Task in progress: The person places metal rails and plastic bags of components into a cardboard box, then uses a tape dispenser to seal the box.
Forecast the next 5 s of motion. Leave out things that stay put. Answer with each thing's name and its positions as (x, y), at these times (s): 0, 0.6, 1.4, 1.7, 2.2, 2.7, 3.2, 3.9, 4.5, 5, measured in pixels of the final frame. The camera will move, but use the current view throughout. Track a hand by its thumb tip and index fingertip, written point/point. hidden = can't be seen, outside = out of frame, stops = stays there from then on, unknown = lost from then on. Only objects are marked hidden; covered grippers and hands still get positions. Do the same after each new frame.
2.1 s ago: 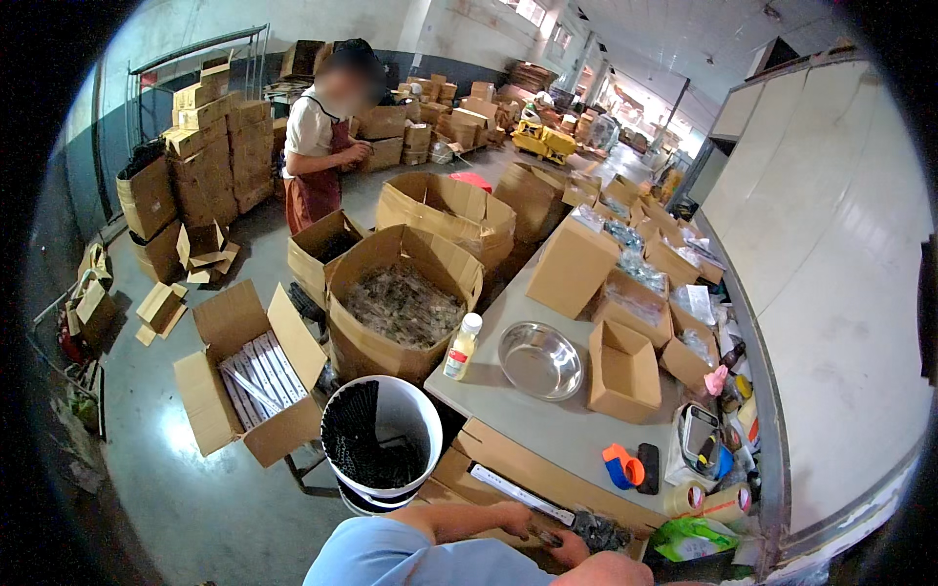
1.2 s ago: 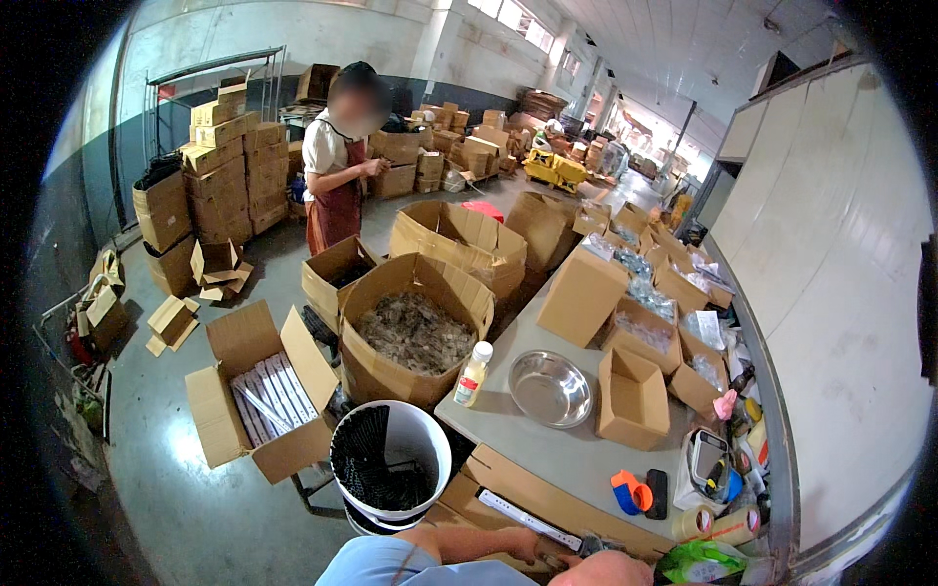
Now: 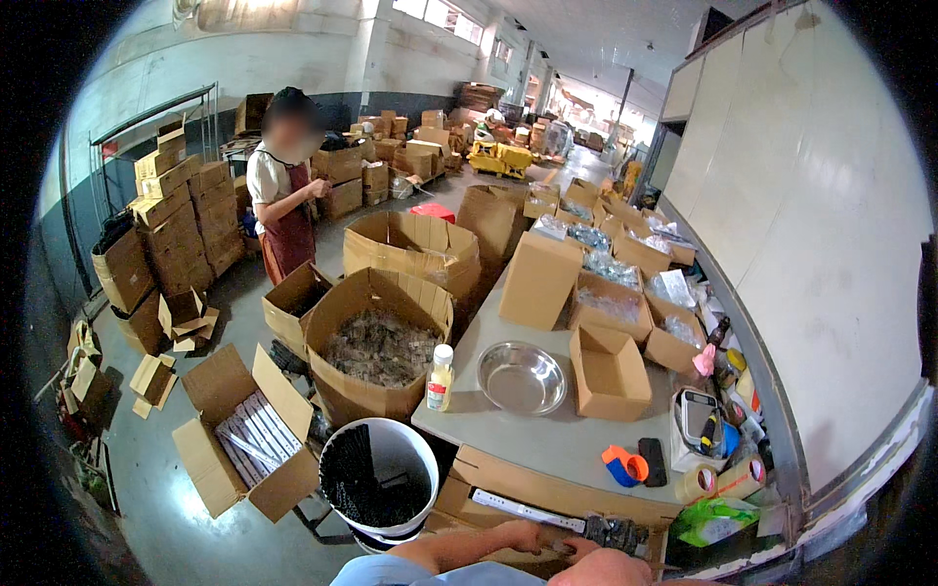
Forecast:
right hand: (565, 562)/(563, 549) (563, 558)/(562, 543) (570, 557)/(566, 539) (564, 559)/(565, 541) (567, 559)/(562, 542) (558, 560)/(560, 543) (555, 558)/(557, 540) (552, 557)/(550, 540) (556, 565)/(554, 542) (553, 515)/(559, 490)

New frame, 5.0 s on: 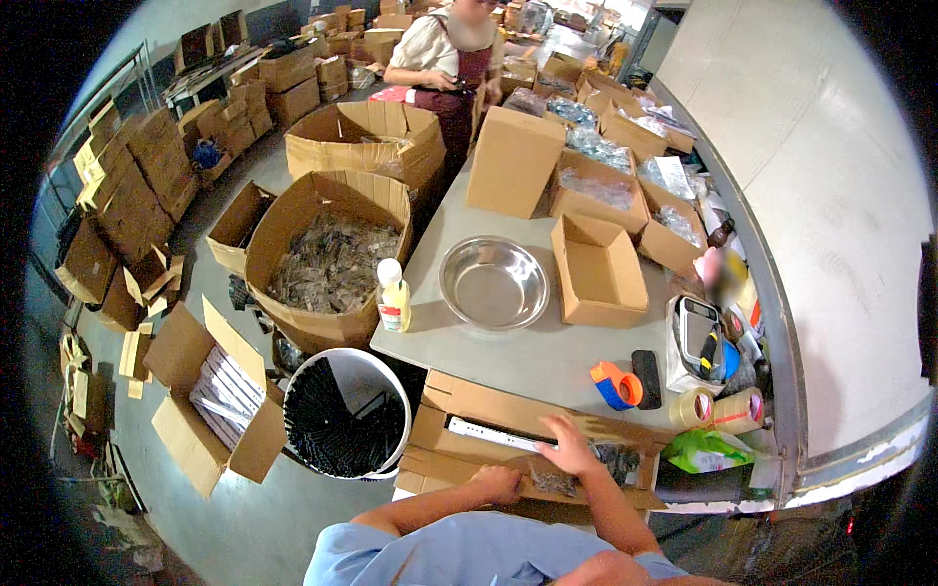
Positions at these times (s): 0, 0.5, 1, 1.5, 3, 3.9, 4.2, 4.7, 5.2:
black bent wire hooks: hidden hidden (496, 256) (496, 256) (508, 362) (464, 450) (449, 453) hidden hidden
bag of black parts: (617, 463) (617, 463) (617, 463) (617, 463) (617, 463) (596, 463) (599, 463) (620, 456) (607, 460)
left hand: (515, 493)/(514, 482) (521, 496)/(524, 479) (521, 496)/(521, 483) (522, 496)/(520, 484) (525, 491)/(525, 480) (465, 447)/(468, 431) (453, 456)/(452, 446) (587, 490)/(600, 476) (538, 502)/(565, 475)
right hand: (537, 448)/(543, 417) (530, 401)/(534, 375) (541, 350)/(541, 346) (496, 329)/(500, 320) (529, 395)/(521, 390) (615, 476)/(612, 462) (610, 476)/(614, 460) (616, 467)/(608, 472) (572, 401)/(573, 397)

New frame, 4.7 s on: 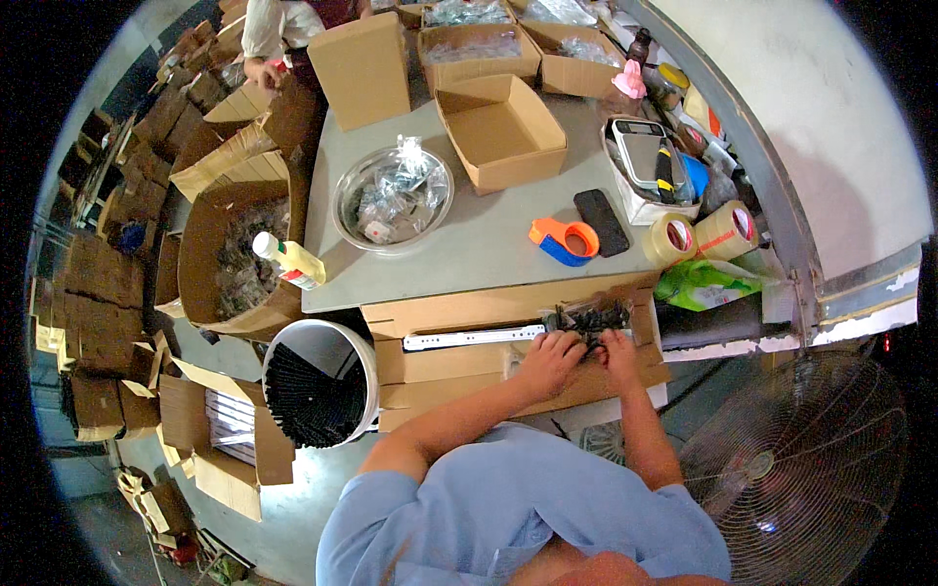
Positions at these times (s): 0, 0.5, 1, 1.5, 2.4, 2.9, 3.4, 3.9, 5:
small clear bag of metal parts: (525, 368) (545, 374) (550, 373) (548, 396) hidden hidden hidden hidden hidden
stainless steel bowl: (393, 199) (393, 199) (424, 222) (487, 308) (477, 273) (422, 211) stops
bunch of clear hardware bags: (397, 195) (397, 195) (422, 218) (494, 327) (491, 356) (498, 347) (459, 366) (465, 360) (507, 346)
left hand: (575, 368)/(583, 348) (535, 394)/(550, 356) (535, 376)/(531, 374) (538, 388)/(538, 376) (482, 392)/(484, 376) (476, 393)/(479, 375) (443, 391)/(445, 366) (426, 374)/(418, 354) (469, 363)/(461, 316)
right hand: (603, 331)/(597, 339) (522, 276)/(526, 270) (477, 251)/(471, 244) (554, 329)/(545, 312) (559, 288)/(552, 253) (481, 282)/(487, 264) (471, 353)/(458, 337) (494, 352)/(481, 338) (552, 367)/(551, 316)

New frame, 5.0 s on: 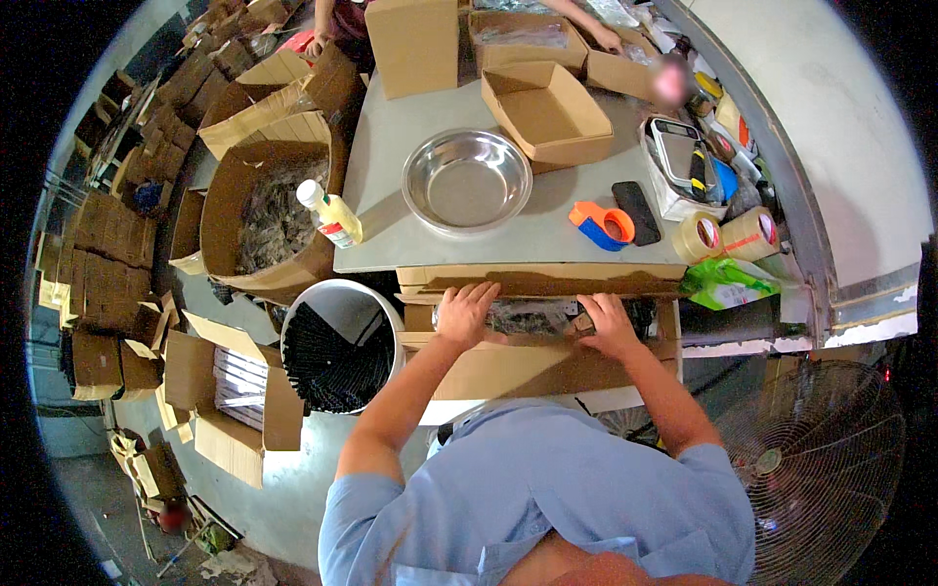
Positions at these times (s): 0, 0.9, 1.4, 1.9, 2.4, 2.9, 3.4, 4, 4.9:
long narrow cardboard box: (539, 319) (548, 316) (547, 325) (560, 329) stops
left hand: (500, 335)/(497, 287) (512, 325)/(511, 293) (523, 332)/(521, 309) (550, 357)/(555, 314) (556, 360)/(567, 320) (534, 331)/(538, 296) (543, 343)/(548, 309) (563, 332)/(561, 319) (576, 333)/(580, 300)
right hand: (580, 346)/(583, 296) (564, 321)/(573, 309) (543, 356)/(554, 325) (601, 356)/(600, 300) (601, 360)/(596, 306) (606, 365)/(601, 314) (604, 354)/(603, 307) (599, 364)/(593, 337) (587, 354)/(592, 294)

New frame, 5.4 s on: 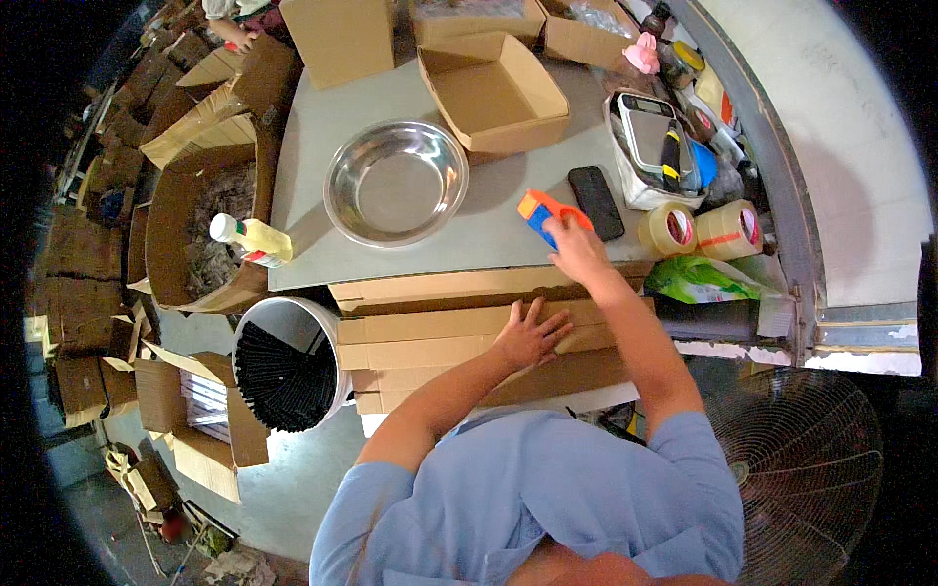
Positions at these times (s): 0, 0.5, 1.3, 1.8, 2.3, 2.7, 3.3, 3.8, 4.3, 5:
long narrow cardboard box: (501, 334) (499, 335) (512, 335) (495, 337) (477, 339) (476, 339) (483, 333) (473, 363) (456, 374) (452, 368)
orange and blue tape dispenser: (553, 220) (600, 313) (593, 383) (568, 402) (418, 342) (435, 411) (522, 327) (519, 348) stops
left hand: (554, 358)/(570, 325) (565, 352)/(579, 329) (576, 351)/(589, 318) (542, 353)/(562, 320) (420, 365)/(424, 339) (422, 364)/(425, 337) (455, 360)/(477, 307) (448, 385)/(406, 361) (406, 360)/(372, 381) (387, 363)/(380, 372)
right hand: (555, 257)/(553, 228) (600, 301)/(599, 286) (593, 377)/(596, 362) (572, 399)/(577, 376) (422, 326)/(429, 305) (439, 399)/(442, 380) (512, 360)/(496, 339) (505, 391)/(496, 356) (381, 370)/(371, 369) (383, 353)/(373, 327)

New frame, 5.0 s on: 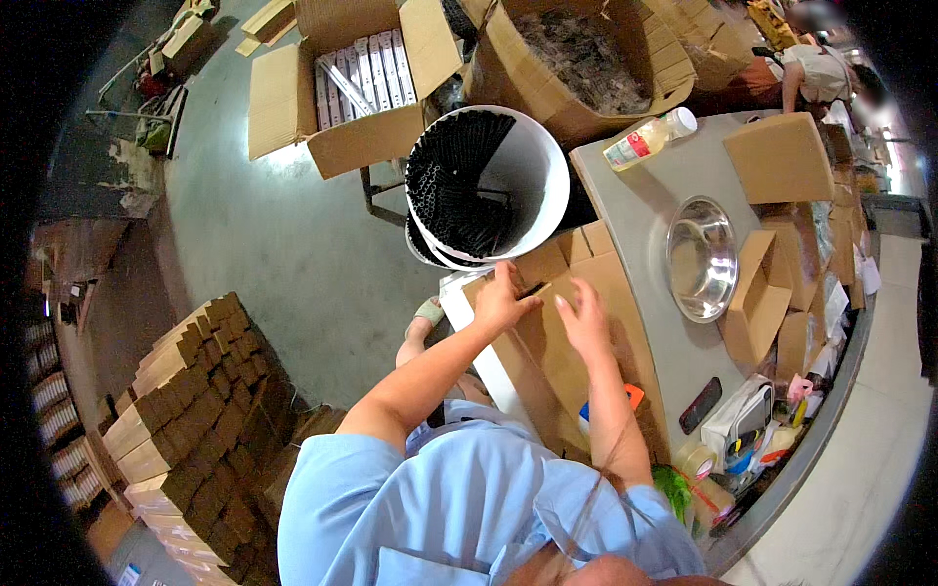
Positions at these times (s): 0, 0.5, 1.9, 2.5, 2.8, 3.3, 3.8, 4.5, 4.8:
long narrow cardboard box: (560, 363) (565, 365) (563, 376) (578, 391) (577, 401) (565, 410) (544, 394) (541, 402) (548, 412)
orange and blue tape dispenser: (607, 409) (589, 345) (568, 347) (639, 453) (631, 469) (631, 469) (631, 469) (629, 477) (664, 508)
left hand: (534, 296)/(514, 288) (532, 298)/(521, 295) (540, 311)/(529, 298) (558, 407)/(603, 376) (531, 390)/(581, 375) (589, 440)/(621, 440) (579, 435)/(589, 417) (586, 435)/(578, 427) (590, 439)/(579, 431)
right hand: (560, 297)/(576, 276) (570, 381)/(593, 371) (567, 366)/(564, 330) (612, 462)/(626, 432) (621, 477)/(642, 480) (575, 434)/(598, 454) (563, 426)/(569, 438) (583, 450)/(583, 435) (627, 488)/(627, 486)

